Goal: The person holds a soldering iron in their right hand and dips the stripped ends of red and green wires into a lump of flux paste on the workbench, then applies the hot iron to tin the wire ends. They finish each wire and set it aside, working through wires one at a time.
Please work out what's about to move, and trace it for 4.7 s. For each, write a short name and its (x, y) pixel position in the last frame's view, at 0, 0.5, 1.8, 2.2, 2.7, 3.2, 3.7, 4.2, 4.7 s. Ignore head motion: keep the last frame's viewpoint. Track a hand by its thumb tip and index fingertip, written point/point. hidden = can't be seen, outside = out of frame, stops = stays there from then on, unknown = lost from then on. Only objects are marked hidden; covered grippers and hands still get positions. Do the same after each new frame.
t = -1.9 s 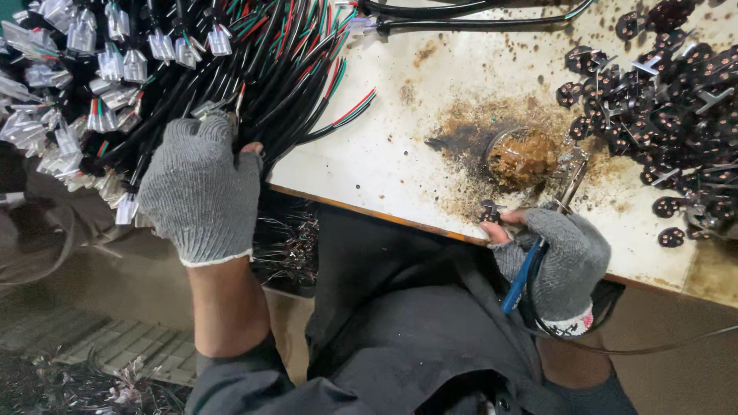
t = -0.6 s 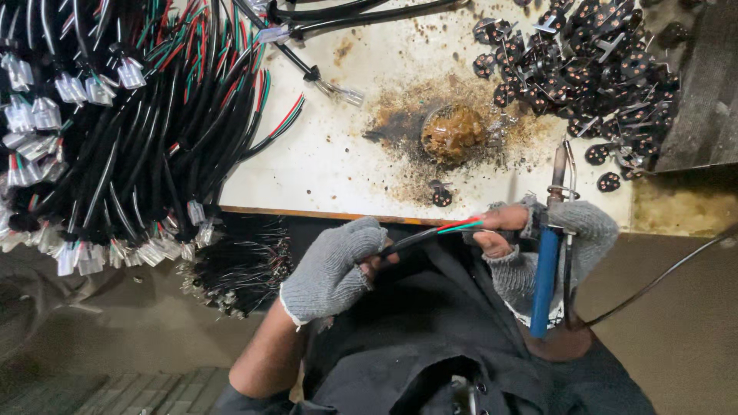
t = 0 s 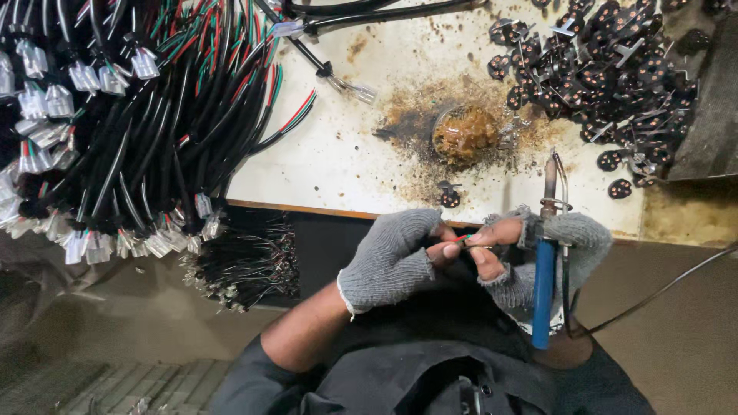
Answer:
blue-handled soldering iron: (545, 254) (538, 256) (543, 225) (537, 232) (543, 227) (543, 233) (516, 217) (498, 223) (525, 241)
black cable with red and green wires: (424, 247) (421, 257) (422, 235) (420, 232) (420, 231) (426, 241) (401, 176) (405, 178) (415, 214)
left hand: (455, 251)/(448, 246) (447, 258)/(438, 260) (447, 252)/(445, 232) (448, 238)/(441, 225) (449, 241)/(438, 224) (457, 250)/(448, 235) (437, 178)/(414, 173) (438, 177)/(419, 169) (439, 219)/(439, 210)
right hand: (475, 251)/(482, 242) (476, 255)/(484, 254) (472, 231)/(526, 204) (472, 233)/(536, 212) (477, 233)/(543, 209) (480, 233)/(518, 208) (464, 202)/(492, 200) (460, 210)/(467, 196) (480, 249)/(482, 205)

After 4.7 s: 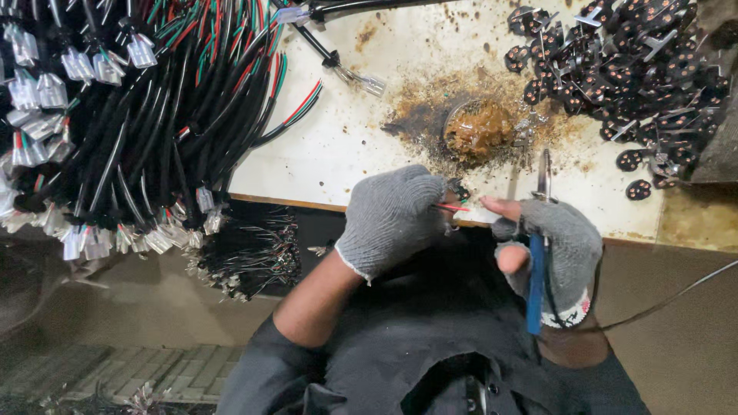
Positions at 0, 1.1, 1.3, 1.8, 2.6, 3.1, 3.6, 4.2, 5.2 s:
blue-handled soldering iron: (539, 242) (522, 280) (521, 277) (504, 283) (512, 282) (512, 276) (555, 246) (547, 212) (544, 228)
black cable with red and green wires: (422, 210) (430, 210) (429, 211) (431, 210) (433, 209) (435, 205) (437, 202) (439, 203) (432, 217)
small black contact disc: (457, 190) (462, 197) (463, 198) (464, 198) (464, 198) (463, 195) (464, 194) (463, 194) (471, 182)
left hand: (448, 216)/(447, 206) (451, 208)/(441, 200) (448, 218)/(440, 204) (452, 220)/(446, 202) (452, 222)/(445, 203) (456, 212)/(445, 200) (456, 199)/(448, 193) (458, 207)/(447, 196) (457, 225)/(452, 217)
right hand: (492, 250)/(494, 203) (487, 263)/(489, 246) (490, 255)/(493, 238) (478, 277)/(480, 259) (487, 261)/(484, 246) (490, 253)/(490, 238) (531, 263)/(534, 218) (474, 203)/(491, 195) (475, 225)/(534, 204)

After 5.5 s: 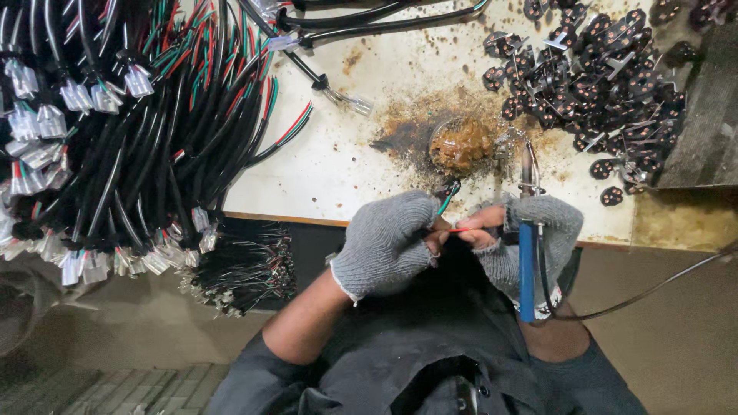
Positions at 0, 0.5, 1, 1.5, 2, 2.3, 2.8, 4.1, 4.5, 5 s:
blue-handled soldering iron: (527, 233) (528, 234) (533, 232) (519, 224) (519, 234) (520, 232) (518, 231) (494, 231) (494, 234) (490, 236)
black cable with red and green wires: (422, 231) (420, 235) (377, 196) (398, 172) (399, 173) (396, 175) (397, 174) (414, 223) stops
small black contact disc: (452, 187) (437, 184) (376, 133) (402, 115) (400, 119) (398, 117) (397, 119) (443, 209) stops
left hand: (439, 247)/(437, 229) (452, 245)/(437, 239) (409, 191)/(393, 195) (423, 170)/(409, 167) (424, 171)/(410, 170) (424, 170)/(410, 167) (424, 170)/(412, 165) (431, 225)/(421, 218) (436, 230)/(428, 212) (436, 219)/(429, 211)
right hand: (464, 229)/(484, 220) (468, 240)/(524, 213) (474, 223)/(528, 209) (461, 219)/(486, 208) (463, 232)/(515, 215) (465, 230)/(515, 208) (466, 229)/(512, 210) (452, 218)/(459, 197) (450, 221)/(473, 216) (442, 215)/(458, 215)

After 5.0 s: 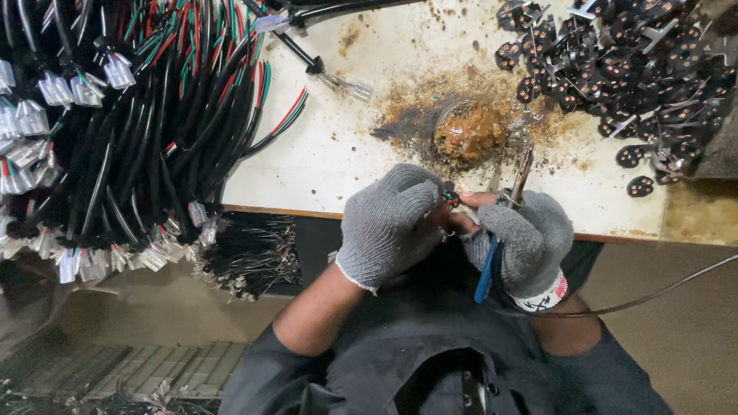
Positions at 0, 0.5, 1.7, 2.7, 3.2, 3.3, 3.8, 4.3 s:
blue-handled soldering iron: (503, 228) (512, 283) (520, 281) (515, 283) (525, 283) (519, 280) (523, 282) (519, 277)
left hand: (445, 210)/(436, 201) (444, 213)/(438, 206) (448, 216)/(446, 202) (451, 215)/(445, 199) (449, 217)/(447, 203) (448, 221)/(446, 202) (450, 230)/(444, 203) (450, 221)/(451, 199)
right hand: (450, 206)/(468, 206) (485, 261)/(485, 248) (494, 263)/(499, 245) (487, 262)/(485, 245) (492, 262)/(500, 250) (492, 265)/(498, 250) (496, 271)/(504, 260) (491, 266)/(503, 253)

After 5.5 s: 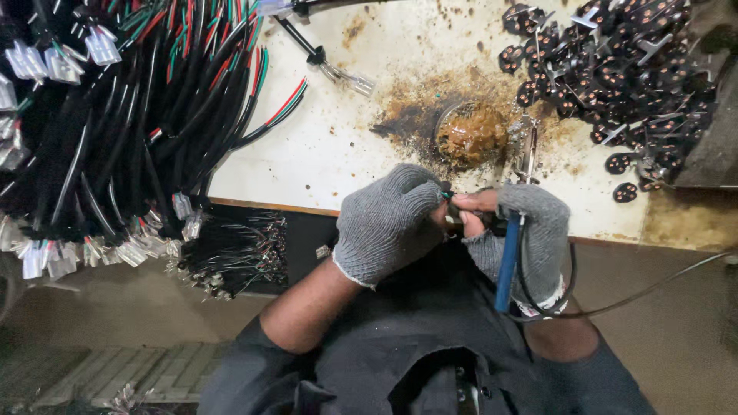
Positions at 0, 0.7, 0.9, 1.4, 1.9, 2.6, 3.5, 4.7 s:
blue-handled soldering iron: (515, 219) (511, 226) (510, 227) (518, 228) (506, 238) (510, 242) (554, 231) (647, 231)
black cable with red and green wires: (427, 211) (426, 210) (424, 210) (425, 208) (426, 210) (427, 210) (384, 211) hidden
small black contact disc: (447, 193) (448, 192) (447, 191) (447, 191) (446, 191) (448, 192) (481, 183) hidden
left hand: (445, 210)/(437, 203) (442, 207)/(433, 204) (443, 207)/(435, 202) (443, 206)/(437, 201) (441, 207)/(437, 204) (446, 212)/(435, 204) (366, 224)/(371, 205) (448, 248)/(442, 233)
right hand: (456, 220)/(459, 204) (461, 212)/(462, 201) (464, 211)/(468, 202) (463, 204)/(476, 197) (462, 212)/(462, 202) (465, 218)/(464, 203) (496, 200)/(504, 194) (610, 201)/(652, 198)

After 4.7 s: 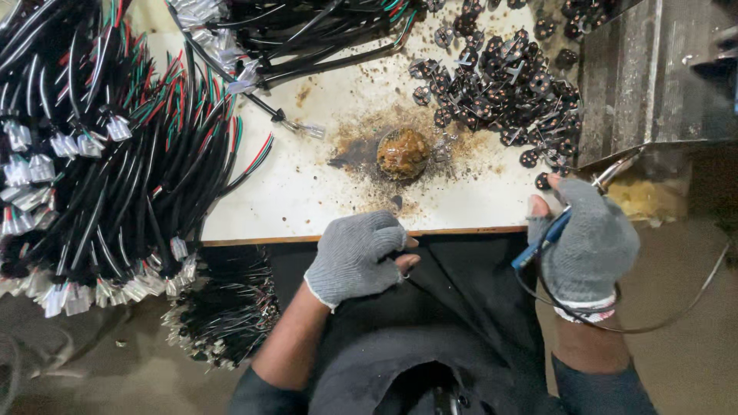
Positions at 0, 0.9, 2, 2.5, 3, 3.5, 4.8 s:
blue-handled soldering iron: (570, 214) (487, 203) (489, 219) (489, 222) (502, 219) (538, 232) (601, 213)
small black contact disc: (544, 181) (441, 209) (432, 215) (426, 223) (398, 227) hidden hidden
left hand: (414, 262)/(407, 250) (432, 235)/(432, 211) (439, 232)/(433, 211) (431, 239)/(425, 221) (385, 225)/(395, 224) (304, 251)/(302, 172) (418, 244)/(407, 228)
right hand: (536, 197)/(563, 187) (453, 198)/(472, 175) (439, 212)/(440, 199) (437, 222)/(441, 210) (449, 215)/(495, 202) (488, 203)/(505, 202) (527, 188)/(564, 184)

